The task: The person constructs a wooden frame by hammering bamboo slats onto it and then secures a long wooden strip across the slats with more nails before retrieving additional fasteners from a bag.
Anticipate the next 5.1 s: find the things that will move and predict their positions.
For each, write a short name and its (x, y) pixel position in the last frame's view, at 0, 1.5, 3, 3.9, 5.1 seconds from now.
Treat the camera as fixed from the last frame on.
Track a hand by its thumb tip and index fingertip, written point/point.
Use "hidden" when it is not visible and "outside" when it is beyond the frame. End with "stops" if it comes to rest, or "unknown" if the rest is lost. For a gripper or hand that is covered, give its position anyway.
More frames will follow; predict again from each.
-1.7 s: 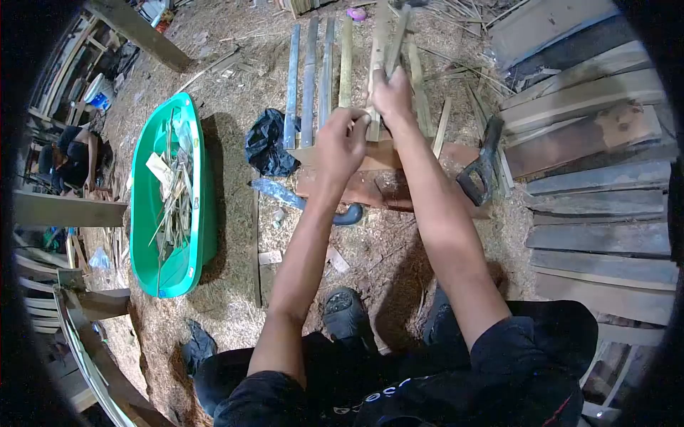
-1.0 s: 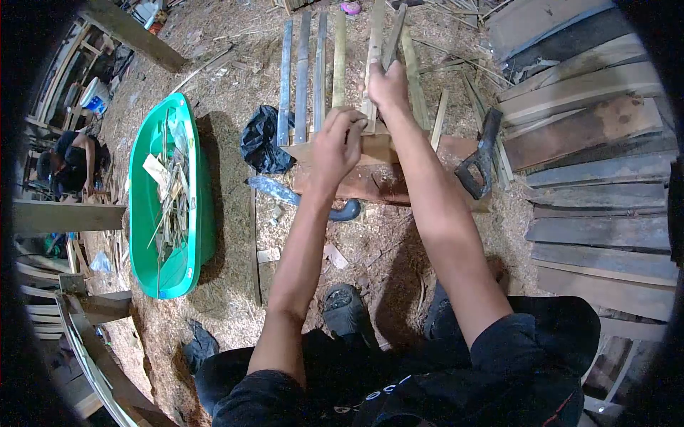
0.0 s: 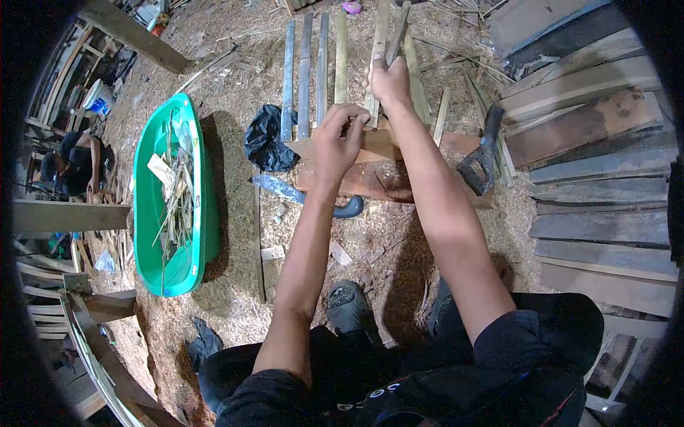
wooden-handled hammer: (393, 47) (385, 48) (392, 41) (384, 26) (379, 69)
pale bamboo slat: (378, 51) (373, 50) (376, 49) (371, 41) (277, 84)
left hand: (364, 115)/(361, 113) (358, 104)/(357, 105) (359, 113)/(357, 110) (371, 104)/(371, 106) (284, 75)/(299, 67)
right hand: (373, 55)/(382, 62) (358, 59)/(366, 61) (370, 47)/(370, 55) (384, 30)/(363, 58) (359, 83)/(357, 94)

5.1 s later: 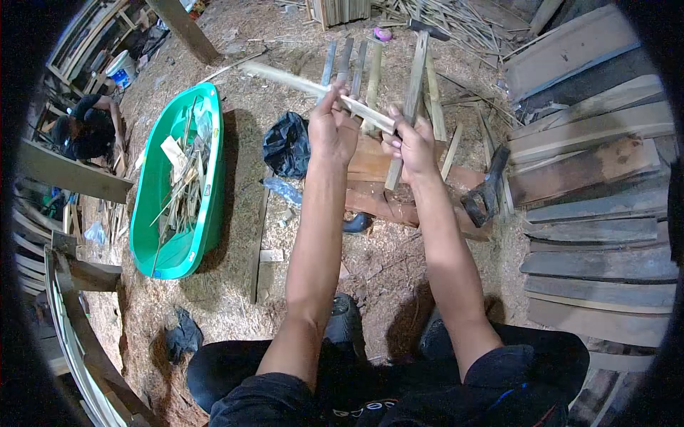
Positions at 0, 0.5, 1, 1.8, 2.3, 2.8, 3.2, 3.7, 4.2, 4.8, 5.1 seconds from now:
wooden-handled hammer: (413, 96) (413, 105) (372, 89) (397, 113) (356, 143) (354, 180) (336, 187) (364, 153) (339, 155) (397, 112) (391, 124)
pale bamboo slat: (318, 92) (315, 114) (283, 89) (283, 78) (254, 47) (205, 70) (213, 80) (221, 73) (238, 59) (289, 77) (272, 89)
left hand: (325, 85)/(339, 81) (300, 104)/(313, 107) (272, 94)/(309, 107) (280, 85)/(313, 99) (258, 57)/(279, 76) (213, 83)/(252, 81) (219, 93)/(259, 90) (236, 89)/(271, 86) (252, 81)/(279, 85) (283, 84)/(317, 100) (269, 90)/(305, 100)
right hand: (393, 106)/(389, 115) (383, 121)/(377, 126) (363, 131)/(366, 133) (380, 143)/(381, 145) (361, 170)/(364, 180) (361, 173)/(341, 193) (353, 181)/(332, 205) (365, 171)/(346, 180) (342, 186)/(338, 184) (376, 141)/(375, 141) (372, 151)/(377, 153)

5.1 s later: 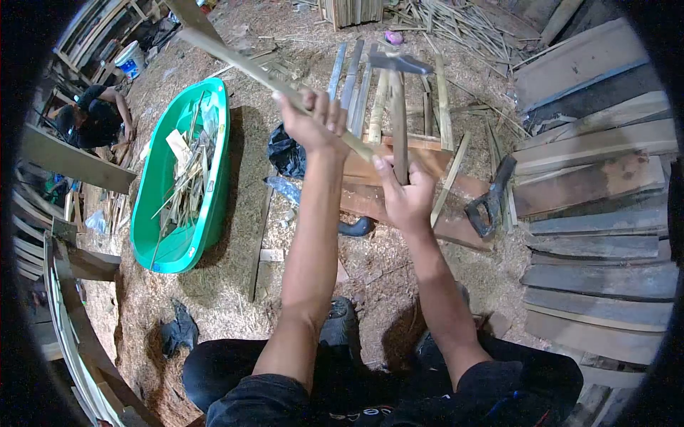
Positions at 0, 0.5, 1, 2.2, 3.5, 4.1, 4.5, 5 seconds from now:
wooden-handled hammer: (400, 130) (414, 125) (397, 120) (393, 135) (447, 120) (438, 133) (422, 123) (425, 132)
pale bamboo slat: (280, 89) (294, 84) (307, 97) (268, 116) (284, 111) (393, 72) (394, 75) (396, 99)
left hand: (277, 90)/(313, 102) (289, 96)/(328, 111) (301, 104)/(337, 121) (255, 129)/(299, 128) (258, 113)/(297, 117) (380, 51)/(406, 79) (394, 67)/(393, 80) (371, 120)/(359, 103)
right hand: (379, 157)/(383, 159) (388, 148)/(387, 147) (377, 147)/(378, 150) (370, 152)/(367, 159) (425, 132)/(420, 143) (425, 131)/(418, 143) (405, 133)/(411, 142) (406, 142)/(409, 148)

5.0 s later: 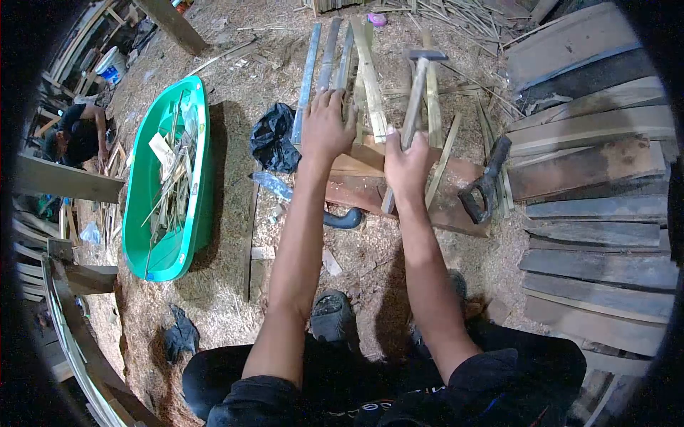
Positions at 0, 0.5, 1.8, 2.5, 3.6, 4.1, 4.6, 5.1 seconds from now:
wooden-handled hammer: (411, 117) (416, 140) (405, 105) (365, 111) (367, 109) (363, 108) stops
pale bamboo slat: (370, 81) (370, 81) (383, 95) (374, 84) (389, 82) (385, 73) (373, 74) (371, 73)
left hand: (353, 108)/(340, 90) (365, 121)/(371, 102) (375, 149)/(386, 125) (372, 147)/(378, 134) (349, 111)/(350, 105) (394, 99)/(376, 89) stops
right hand: (392, 130)/(395, 136) (392, 150)/(397, 157) (400, 132)/(408, 139) (385, 134)/(390, 125) (376, 131)/(384, 126) stops

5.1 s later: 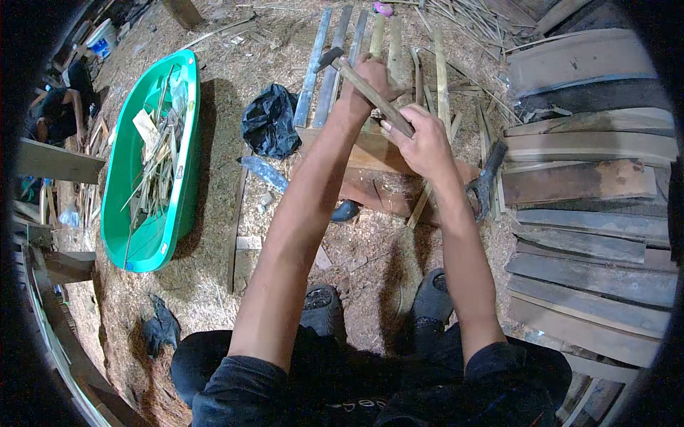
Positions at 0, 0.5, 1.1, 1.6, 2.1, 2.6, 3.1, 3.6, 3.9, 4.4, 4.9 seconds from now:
wooden-handled hammer: (376, 98) (374, 100) (374, 103) (375, 102) (377, 104) (415, 104) (445, 155) (441, 164) (441, 128) (409, 89) (411, 91)
pale bamboo slat: (395, 64) (394, 66) (398, 73) (398, 74) (397, 74) (387, 95) (385, 93) (385, 94) (388, 97) (390, 79) (387, 90)
left hand: (403, 89)/(382, 79) (401, 90)/(382, 76) (377, 143)/(377, 123) (388, 132)/(386, 119) (386, 127)/(379, 119) (390, 127)/(384, 121) (390, 128)/(385, 123) (391, 129)/(386, 123) (392, 129)/(388, 122) (385, 130)/(390, 117) (388, 136)/(390, 119)
right hand: (387, 125)/(397, 119) (387, 127)/(394, 118) (393, 129)/(396, 125) (394, 129)/(397, 122) (393, 134)/(395, 121) (418, 135)/(416, 130) (462, 193)/(456, 155) (460, 196)/(456, 167) (450, 167)/(445, 144) (391, 106)/(401, 98) (392, 108)/(403, 99)

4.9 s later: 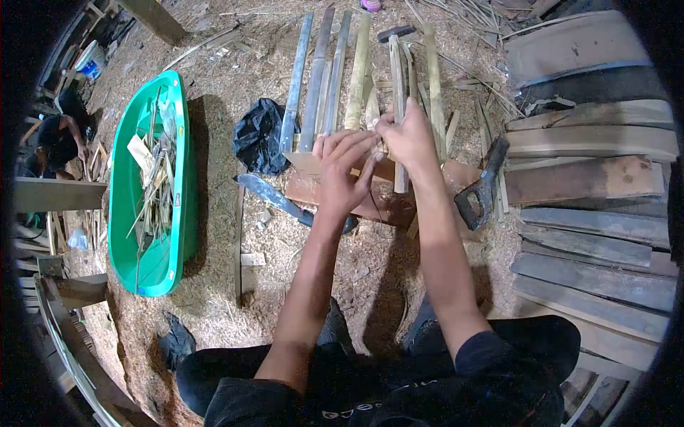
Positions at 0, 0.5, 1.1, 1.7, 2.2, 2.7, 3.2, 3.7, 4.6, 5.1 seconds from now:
wooden-handled hammer: (400, 101) (400, 100) (407, 122) (421, 208) (416, 211) (417, 208) (434, 129) (405, 95) (425, 91) (426, 80)
pale bamboo slat: (373, 105) (380, 83) (387, 88) (390, 73) (387, 82) (384, 77) (387, 91) (388, 68) (368, 72) (381, 90)
right hand: (380, 123)/(392, 112) (382, 120)/(393, 111) (404, 136)/(414, 119) (426, 238)/(424, 198) (426, 248)/(432, 205) (428, 251)/(433, 209) (417, 161)/(418, 144) (387, 123)/(403, 109) (409, 83)/(423, 85) (418, 91)/(423, 81)

